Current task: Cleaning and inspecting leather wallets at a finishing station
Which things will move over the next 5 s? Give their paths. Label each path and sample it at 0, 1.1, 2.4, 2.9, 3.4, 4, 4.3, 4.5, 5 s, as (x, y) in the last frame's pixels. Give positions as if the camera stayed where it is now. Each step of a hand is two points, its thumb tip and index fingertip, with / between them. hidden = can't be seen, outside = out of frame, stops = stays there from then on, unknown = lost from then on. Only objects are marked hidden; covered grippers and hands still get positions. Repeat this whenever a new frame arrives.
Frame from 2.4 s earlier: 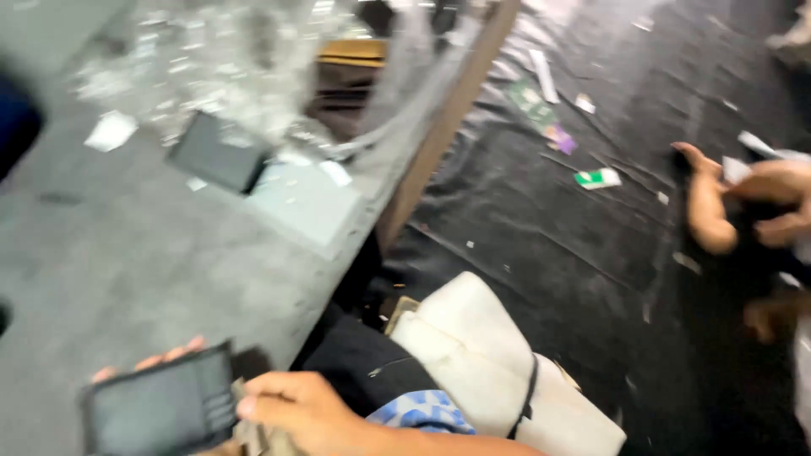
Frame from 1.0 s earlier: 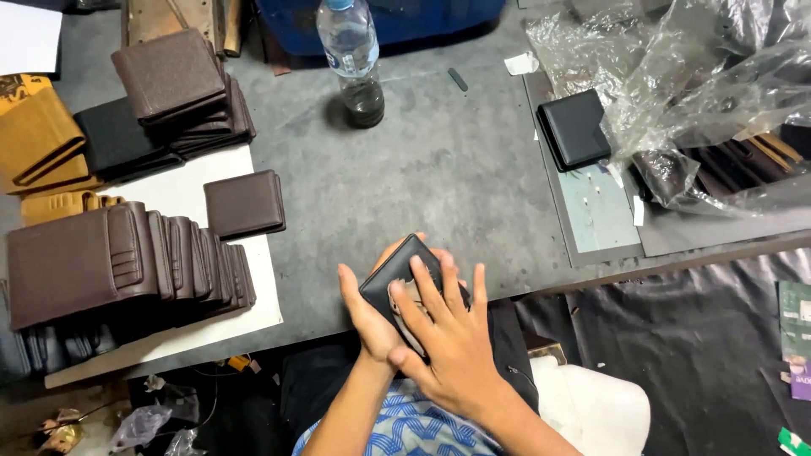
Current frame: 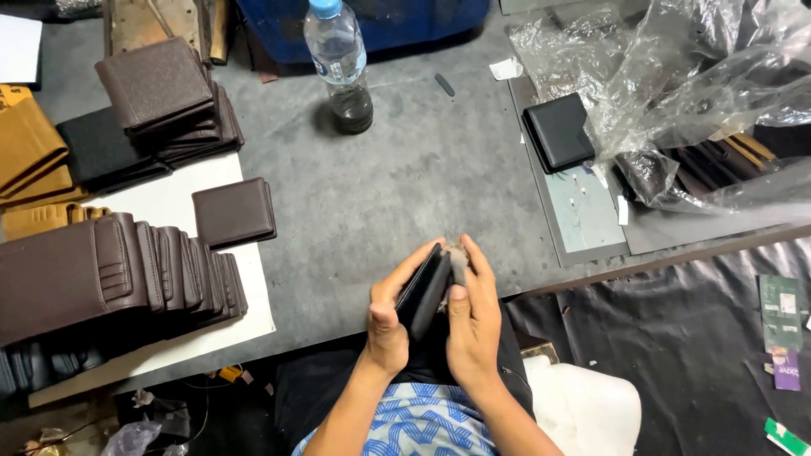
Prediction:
black leather bifold wallet: (423, 291) (383, 280) (415, 330) (420, 340) (380, 292) (350, 270) (398, 269) (452, 312) (399, 333)
small beige cleaning rag: (456, 267) (496, 254) (393, 286) (396, 231) (388, 348) (465, 332) (460, 317) (509, 293) (463, 257)
left hand: (373, 314)/(436, 243) (326, 280)/(370, 230) (355, 253)/(415, 235) (355, 258)/(415, 240) (339, 239)/(387, 251) (289, 263)/(314, 228) (302, 314)/(322, 229) (288, 318)/(363, 250) (383, 263)/(383, 264)
right hand: (462, 287)/(446, 256) (504, 263)/(491, 252) (402, 342)/(394, 269) (398, 325)/(387, 249) (412, 390)/(385, 366) (478, 316)/(452, 310) (465, 290)/(464, 293) (500, 259)/(500, 278) (472, 266)/(465, 233)

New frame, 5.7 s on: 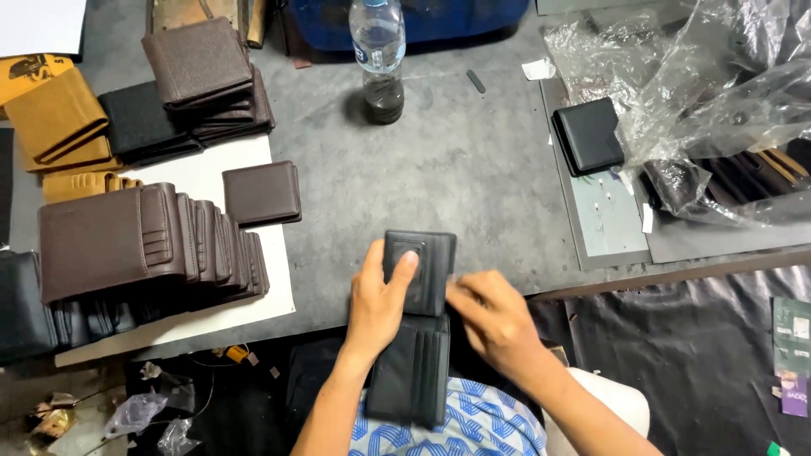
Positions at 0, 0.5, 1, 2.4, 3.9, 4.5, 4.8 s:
black leather bifold wallet: (414, 324) (400, 316) (407, 337) (395, 330) (389, 301) (379, 297) (378, 283)
small beige cleaning rag: (452, 284) (460, 280) (445, 280) (429, 288) (428, 304) (429, 317) (426, 306)
left hand: (407, 253)/(402, 259) (391, 249)/(384, 255) (411, 265)/(406, 262) (389, 255)/(385, 247) (369, 240)/(364, 251) (347, 239)/(347, 244) (338, 240)/(342, 246)
right hand: (465, 302)/(444, 294) (473, 285)/(463, 275) (456, 291)/(440, 283) (443, 305)/(419, 288) (446, 308)/(429, 297) (449, 316)/(429, 318) (426, 319)/(431, 335)

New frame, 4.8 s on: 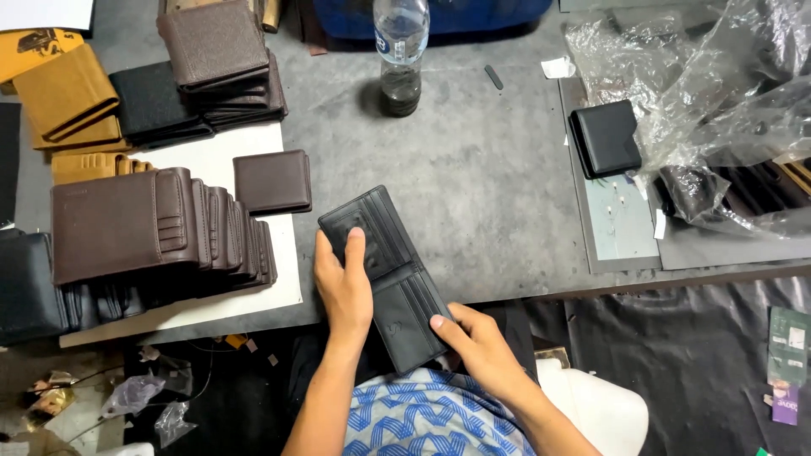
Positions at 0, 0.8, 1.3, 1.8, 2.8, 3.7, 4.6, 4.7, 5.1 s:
black leather bifold wallet: (389, 277) (400, 281) (393, 286) (390, 287) (435, 264) (395, 283) (391, 298) (393, 298) (401, 300)
small beige cleaning rag: (438, 303) (431, 272) (432, 262) (470, 288) (479, 307) (445, 363) (455, 333) (462, 332) (471, 336)
left hand: (352, 233)/(355, 239) (371, 270)/(398, 242) (363, 272)/(394, 239) (326, 272)/(397, 241) (407, 258)/(387, 235) (364, 279)/(391, 232) (371, 265)/(385, 226) (374, 269)/(385, 228) (379, 264)/(385, 232)
right hand: (436, 316)/(440, 332) (463, 296)/(441, 281) (461, 281)/(430, 275) (479, 289)/(460, 286) (448, 294)/(467, 289) (428, 297)/(438, 332) (429, 273)/(443, 310) (429, 276)/(443, 314) (459, 275)/(454, 297)

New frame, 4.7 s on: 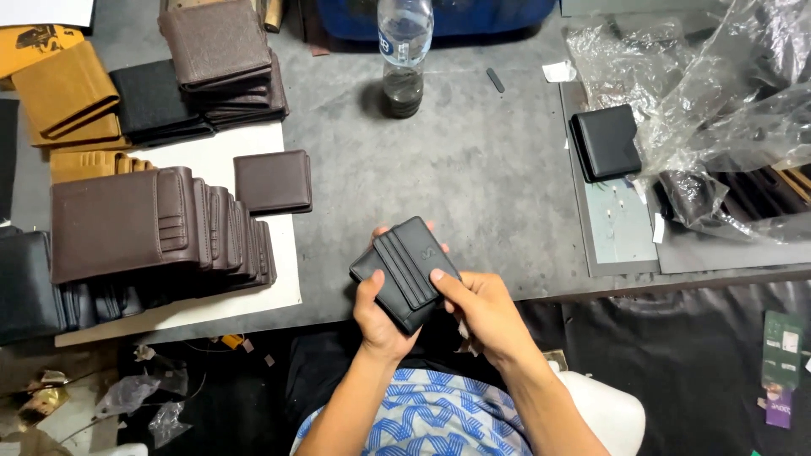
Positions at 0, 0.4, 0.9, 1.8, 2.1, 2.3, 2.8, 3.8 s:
black leather bifold wallet: (394, 298) (402, 300) (403, 299) (423, 252) (441, 260) (473, 264) (464, 272) (398, 282)
small beige cleaning rag: (464, 332) (473, 336) (439, 308) (435, 296) (472, 270) (473, 294) (482, 291) (467, 324)
black leather card holder insert: (414, 261) (405, 263) (408, 261) (418, 230) (446, 227) (483, 240) (476, 247) (420, 259)
left hand: (376, 269)/(387, 227) (381, 263)/(387, 231) (391, 258)/(393, 235) (404, 229)/(402, 200) (436, 226)/(434, 199) (475, 235)/(474, 203) (466, 244)/(472, 214) (416, 267)/(397, 216)
right hand: (430, 275)/(444, 314) (460, 275)/(455, 297) (441, 312)/(432, 295) (455, 300)/(435, 283) (491, 274)/(488, 262) (491, 289)/(491, 277) (499, 299)/(493, 286) (466, 282)/(451, 299)

